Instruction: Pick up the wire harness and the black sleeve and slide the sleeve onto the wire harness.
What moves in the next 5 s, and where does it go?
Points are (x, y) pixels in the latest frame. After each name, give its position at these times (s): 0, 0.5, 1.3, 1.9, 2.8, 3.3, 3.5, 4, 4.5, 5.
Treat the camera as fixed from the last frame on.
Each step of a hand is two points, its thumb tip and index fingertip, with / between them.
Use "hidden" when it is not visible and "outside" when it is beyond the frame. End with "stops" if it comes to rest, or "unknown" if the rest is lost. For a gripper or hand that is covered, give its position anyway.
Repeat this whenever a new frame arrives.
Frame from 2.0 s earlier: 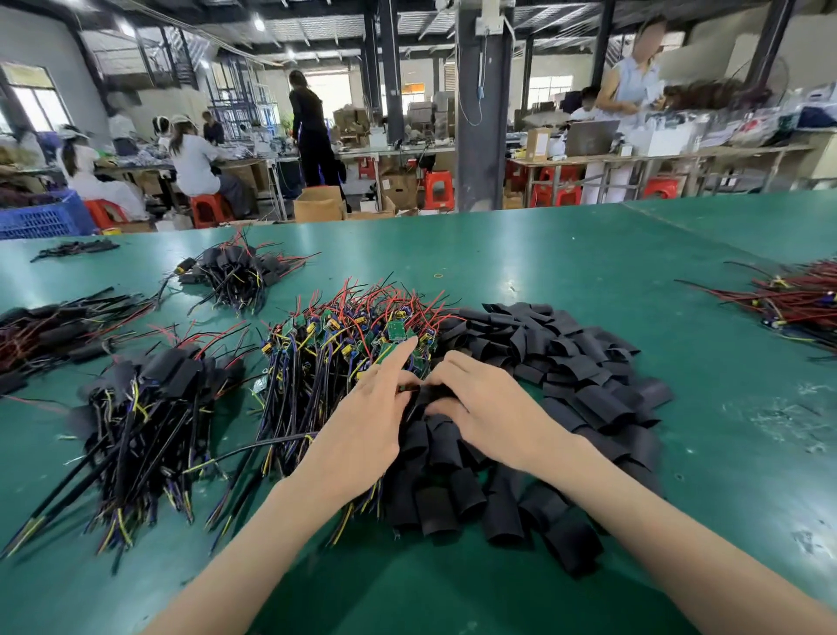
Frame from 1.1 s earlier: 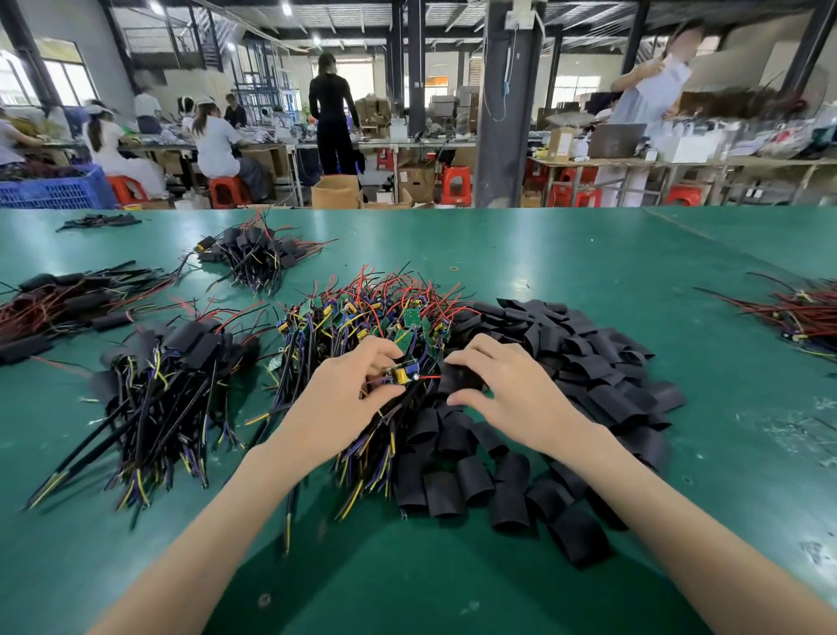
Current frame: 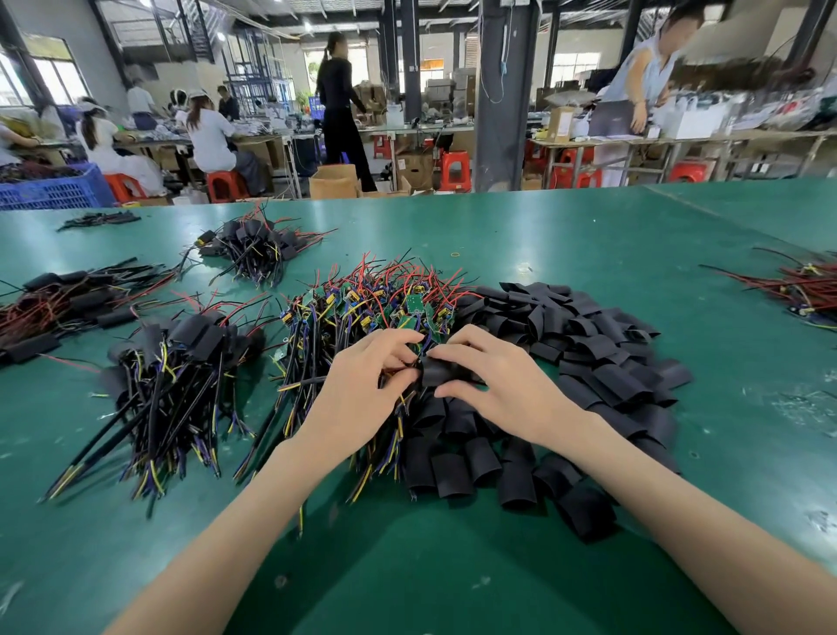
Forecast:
wire harness with circuit board: (405, 371) (211, 318) hidden hidden hidden hidden hidden hidden hidden hidden
black sleeve: (438, 372) (251, 259) (213, 319) stops
wire harness with circuit board: hidden hidden (386, 298) (403, 251) (340, 322) (351, 338) (352, 338) (354, 349) (383, 364) (397, 370)
black sleeve: hidden hidden (535, 331) (531, 321) (487, 336) (484, 338) (484, 334) (485, 332) (457, 356) (440, 366)
left hand: (410, 371)/(421, 335) (228, 287)/(240, 273) (389, 287)/(397, 289) (420, 250)/(417, 274) (355, 310)/(351, 314) (367, 326)/(369, 321) (371, 328)/(373, 325) (377, 334)/(380, 328) (418, 359)/(417, 335) (400, 384)/(405, 358)
right hand: (435, 387)/(430, 349) (536, 331)/(532, 297) (537, 342)/(535, 329) (534, 333)/(526, 314) (478, 355)/(473, 315) (469, 360)/(464, 322) (468, 356)/(467, 317) (469, 354)/(469, 313) (448, 374)/(439, 332) (444, 378)/(422, 342)

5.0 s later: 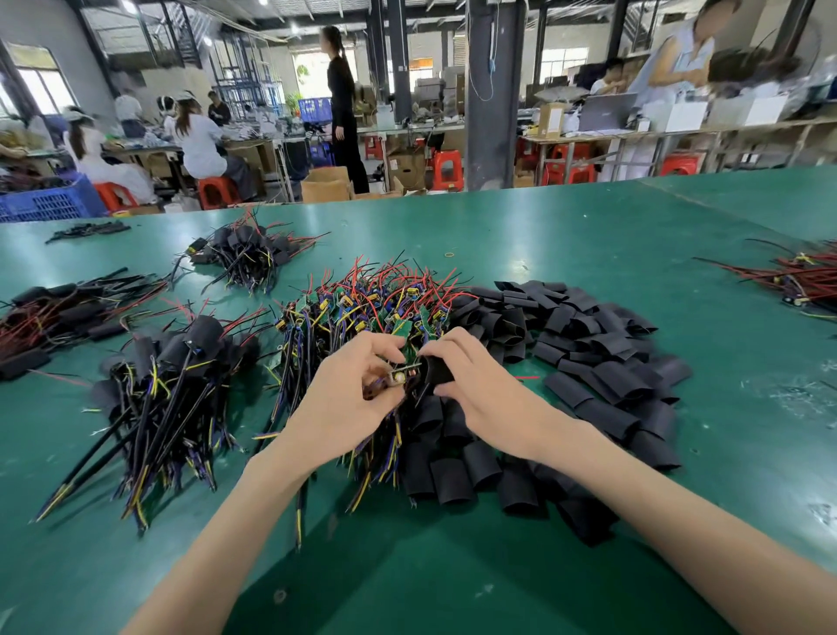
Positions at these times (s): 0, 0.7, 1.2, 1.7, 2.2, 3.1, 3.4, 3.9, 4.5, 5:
wire harness with circuit board: (394, 377) (402, 366) (405, 367) (398, 374) (401, 377) (396, 371) (393, 367) (178, 329) hidden hidden
black sleeve: (437, 371) (444, 361) (444, 364) (436, 370) (435, 374) (431, 369) (428, 364) (204, 296) hidden hidden
black sleeve: hidden hidden hidden hidden hidden hidden hidden hidden (540, 313) (514, 335)
left hand: (398, 391)/(401, 364) (401, 369)/(403, 356) (403, 370)/(409, 355) (408, 376)/(409, 364) (412, 381)/(407, 354) (404, 376)/(407, 373) (400, 368)/(403, 366) (185, 316)/(184, 306) (237, 323)/(220, 309) (328, 297)/(330, 310)
right hand: (442, 383)/(419, 347) (436, 373)/(433, 337) (436, 378)/(430, 343) (431, 385)/(428, 352) (429, 390)/(423, 352) (426, 384)/(424, 351) (424, 378)/(425, 335) (573, 354)/(596, 333) (517, 334)/(518, 313) (496, 337)/(498, 324)

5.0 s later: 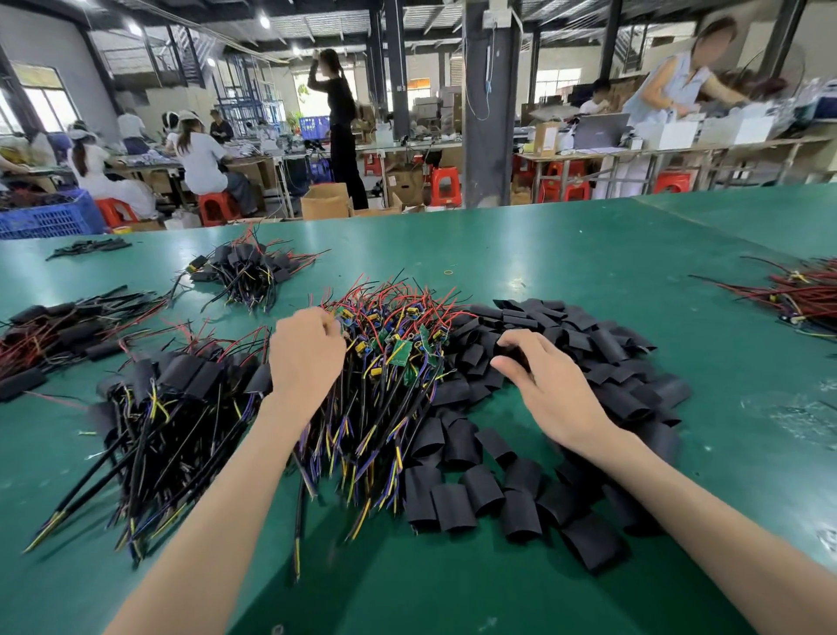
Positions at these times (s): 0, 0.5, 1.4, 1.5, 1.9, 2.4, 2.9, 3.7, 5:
wire harness with circuit board: (327, 334) (367, 339) (366, 347) (366, 348) (369, 349) (379, 354) (416, 381) (426, 391) (416, 392)
black sleeve: (514, 356) (521, 356) (512, 365) (511, 367) (515, 366) (511, 366) (468, 383) (469, 391) (460, 392)
left hand: (328, 318)/(330, 331) (400, 330)/(394, 325) (373, 336)/(382, 334) (373, 335)/(381, 334) (376, 338)/(383, 336) (384, 348)/(393, 345) (433, 377)/(438, 372) (438, 383)/(450, 377) (434, 393)/(439, 383)
right hand: (496, 358)/(498, 345) (493, 366)/(499, 341) (495, 390)/(496, 350) (496, 389)/(496, 352) (498, 390)/(503, 357) (493, 390)/(495, 355) (464, 407)/(458, 363) (453, 408)/(444, 370) (449, 409)/(441, 371)

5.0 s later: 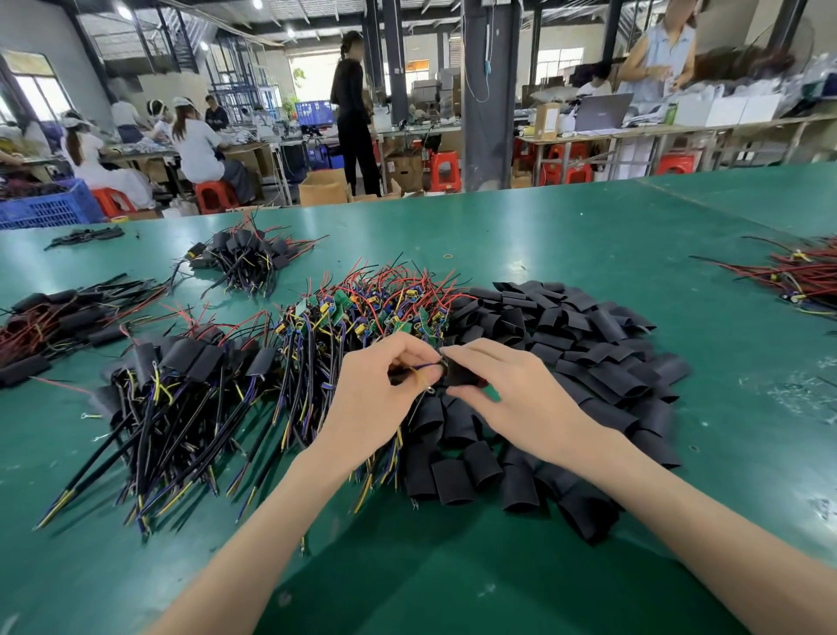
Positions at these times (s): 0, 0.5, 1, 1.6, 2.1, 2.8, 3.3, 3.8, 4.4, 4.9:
wire harness with circuit board: (416, 371) (296, 299) (210, 376) hidden hidden hidden hidden hidden hidden hidden
black sleeve: (459, 371) (334, 275) (245, 357) hidden hidden hidden hidden hidden hidden hidden
wire harness with circuit board: hidden hidden hidden hidden hidden hidden (342, 310) (349, 298) (327, 194) (370, 349)
left hand: (433, 372)/(438, 362) (310, 288)/(311, 277) (254, 375)/(237, 354) (230, 368)/(243, 364) (256, 366)/(258, 378) (299, 370)/(313, 369) (353, 317)/(333, 295) (346, 292)/(336, 287) (330, 189)/(350, 155) (405, 346)/(401, 348)
right hand: (448, 387)/(440, 350) (475, 354)/(483, 290) (488, 365)/(490, 319) (497, 368)/(498, 332) (505, 360)/(505, 333) (524, 355)/(528, 335) (506, 363)/(487, 337) (487, 379)/(485, 358) (501, 366)/(476, 327) (503, 369)/(487, 338)

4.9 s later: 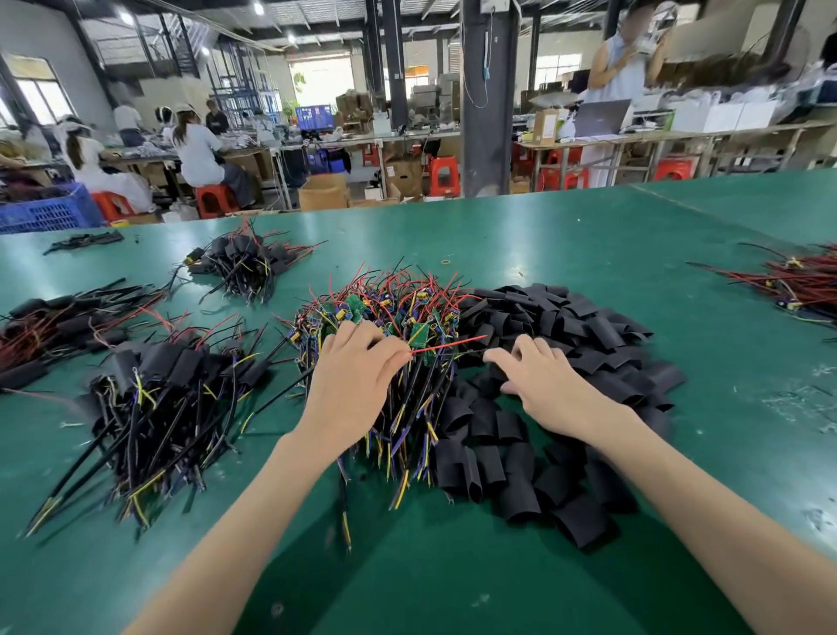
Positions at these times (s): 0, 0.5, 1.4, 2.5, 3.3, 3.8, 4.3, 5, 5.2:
wire harness with circuit board: (366, 356) (367, 360) (356, 346) (418, 377) (418, 366) (418, 374) (406, 384) (172, 371) (168, 381)
black sleeve: (502, 367) (507, 352) (511, 349) (453, 375) (471, 360) (463, 364) (444, 383) (194, 339) (188, 343)
left hand: (401, 353)/(397, 355) (400, 353)/(398, 356) (387, 338)/(386, 343) (431, 383)/(455, 327) (425, 375)/(428, 369) (423, 372)/(424, 390) (427, 375)/(419, 393) (177, 361)/(179, 339) (188, 378)/(175, 364)
right hand: (499, 376)/(483, 344) (498, 366)/(492, 337) (499, 361)/(498, 333) (447, 401)/(443, 364) (458, 376)/(461, 334) (460, 381)/(447, 336) (447, 394)/(432, 356) (566, 351)/(572, 338) (554, 359)/(561, 343)

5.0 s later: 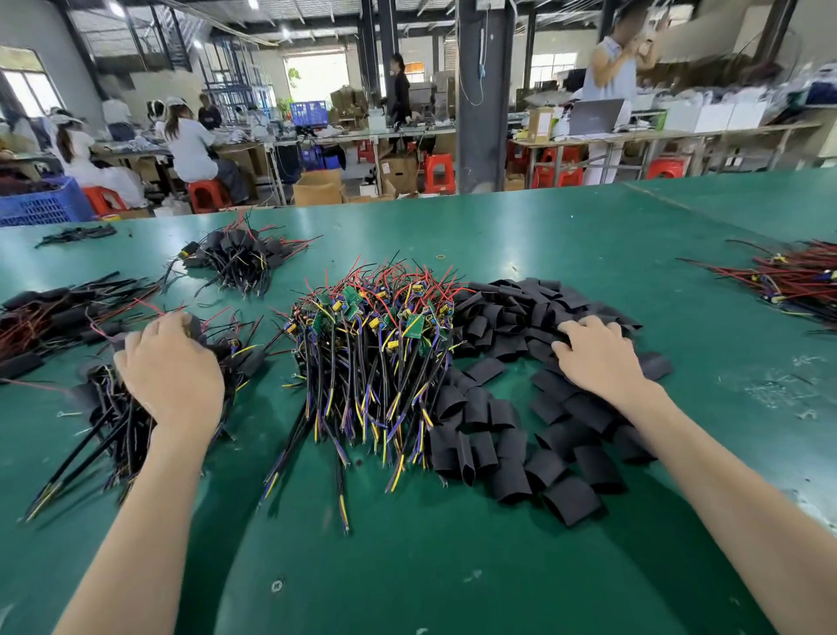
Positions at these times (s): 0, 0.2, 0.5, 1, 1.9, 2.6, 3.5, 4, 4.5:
wire harness with circuit board: hidden hidden hidden (344, 299) (351, 292) (367, 246) (381, 337) (380, 356) (373, 358)
black sleeve: hidden hidden hidden (544, 331) (529, 329) (525, 334) (495, 341) stops
left hand: (175, 350)/(177, 329) (186, 367)/(173, 354) (262, 328)/(243, 299) (339, 294)/(329, 294) (354, 288)/(341, 291) (388, 241)/(369, 211) (379, 344)/(401, 313) (380, 362)/(410, 334) (366, 360)/(395, 338)
right hand: (558, 342)/(564, 330) (546, 350)/(553, 335) (553, 360)/(568, 343) (528, 332)/(538, 326) (508, 325)/(512, 316) (511, 342)/(508, 314) (480, 362)/(483, 334) (474, 361)/(476, 330) (477, 361)/(475, 329)

